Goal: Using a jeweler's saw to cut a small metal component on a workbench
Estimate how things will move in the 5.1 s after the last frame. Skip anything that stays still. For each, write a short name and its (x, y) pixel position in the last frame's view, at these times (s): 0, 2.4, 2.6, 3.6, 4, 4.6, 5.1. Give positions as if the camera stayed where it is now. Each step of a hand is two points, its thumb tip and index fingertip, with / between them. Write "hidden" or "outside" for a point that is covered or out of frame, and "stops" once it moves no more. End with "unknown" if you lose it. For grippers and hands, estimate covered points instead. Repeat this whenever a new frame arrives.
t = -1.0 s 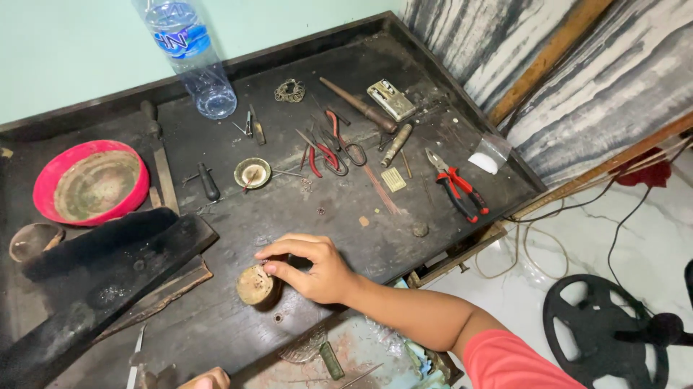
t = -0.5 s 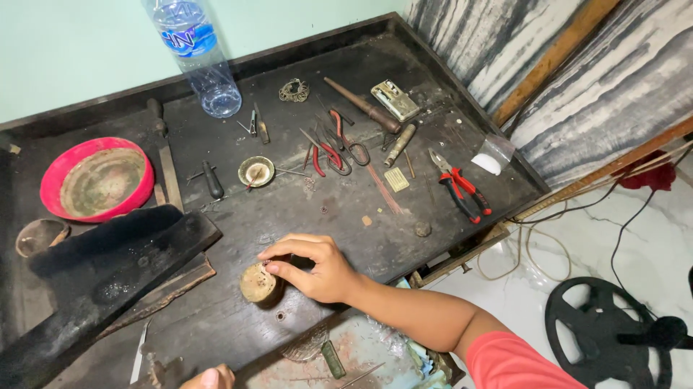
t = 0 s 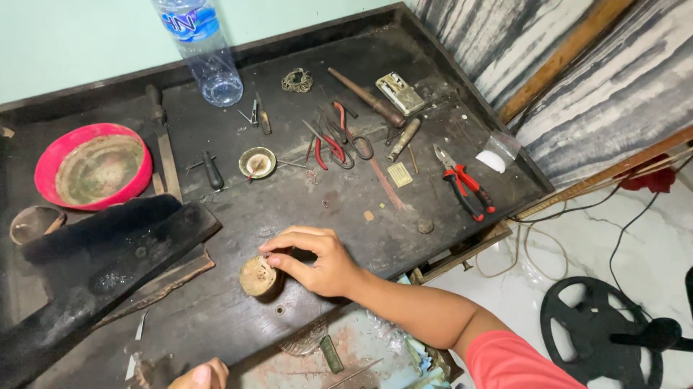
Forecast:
jeweler's saw: (147, 374) (134, 377) hidden hidden hidden outside outside
left hand: (203, 370)/outside (207, 364)/outside (203, 363)/outside (201, 364)/outside (202, 370)/outside (194, 347)/(216, 377) (204, 351)/(211, 352)

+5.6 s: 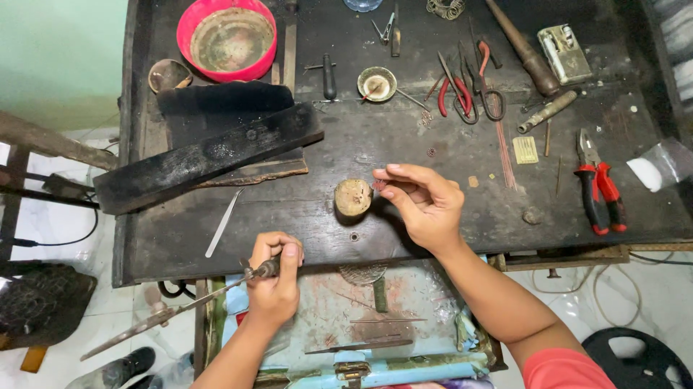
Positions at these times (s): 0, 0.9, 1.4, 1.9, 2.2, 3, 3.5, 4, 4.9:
jeweler's saw: (179, 310) (253, 267) stops
right hand: (383, 188)/(389, 171) (381, 188)/(386, 170) (377, 188)/(385, 171) (385, 191)/(384, 185) (382, 184)/(386, 169) (394, 183)/(388, 179) (383, 182)/(382, 171) (379, 191)/(385, 177) (383, 181)/(378, 167)

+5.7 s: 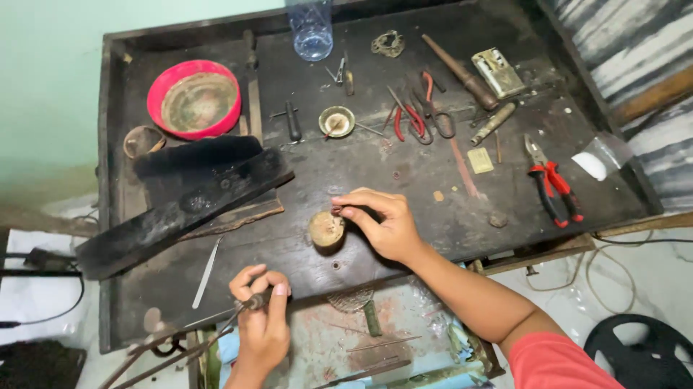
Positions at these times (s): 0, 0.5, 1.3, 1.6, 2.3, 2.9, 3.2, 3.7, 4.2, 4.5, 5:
jeweler's saw: (179, 348) (236, 266) (356, 234) (350, 234) (355, 235) (354, 235) (353, 239) (353, 237) (357, 238) (362, 236) (363, 233)
left hand: (277, 289)/(289, 295) (292, 297)/(277, 267) (329, 302)/(326, 272) (327, 300)/(321, 270) (324, 301)/(324, 273) (325, 301)/(323, 274) (324, 303)/(323, 274) (327, 291)/(327, 266) (326, 302)/(326, 270) stops
right hand: (343, 209)/(335, 204) (341, 218)/(338, 213) (339, 220)/(340, 219) stops

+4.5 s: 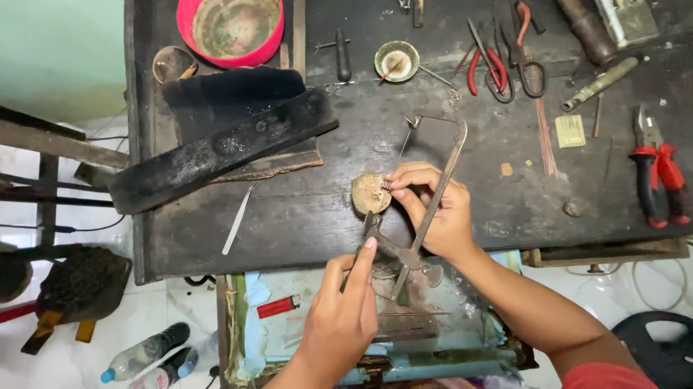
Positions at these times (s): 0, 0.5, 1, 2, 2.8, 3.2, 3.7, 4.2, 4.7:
jeweler's saw: (416, 211) (416, 206) (416, 207) (408, 210) (411, 231) (410, 236) (417, 217) (419, 214) (418, 220)
left hand: (363, 277)/(370, 245) (364, 277)/(372, 239) (360, 279)/(371, 243) (364, 283)/(368, 244) (352, 302)/(364, 263) (350, 311)/(362, 271) (359, 285)/(370, 249) (358, 283)/(370, 248) (356, 291)/(368, 257)

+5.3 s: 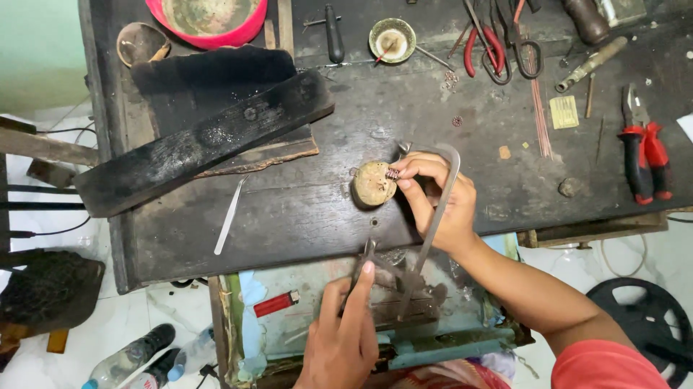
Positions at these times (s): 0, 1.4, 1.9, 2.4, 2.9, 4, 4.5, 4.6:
jeweler's saw: (417, 231) (413, 235) (398, 234) (356, 208) (353, 191) (348, 202) (346, 213) (348, 209)
left hand: (363, 309)/(372, 267) (361, 309)/(367, 268) (361, 306)/(362, 269) (356, 294)/(357, 260) (356, 278)/(356, 240) (349, 289)/(351, 251) (344, 302)/(343, 263) (345, 300)/(345, 261)

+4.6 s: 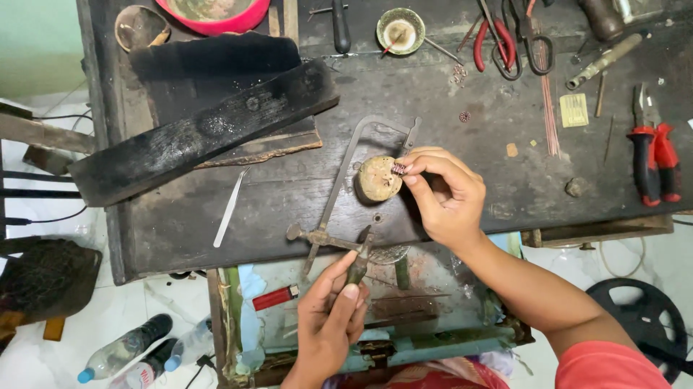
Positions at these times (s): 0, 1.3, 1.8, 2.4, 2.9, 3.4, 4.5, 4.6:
jeweler's saw: (351, 202) (353, 209) (419, 206) (417, 207) (421, 208) (426, 198) (424, 202) (426, 186)
left hand: (346, 295)/(347, 255) (352, 305)/(347, 271) (370, 282)/(372, 248) (370, 278)/(373, 246) (370, 281)/(373, 247) (379, 279)/(378, 241) (379, 286)/(379, 244) (381, 272)/(382, 231)

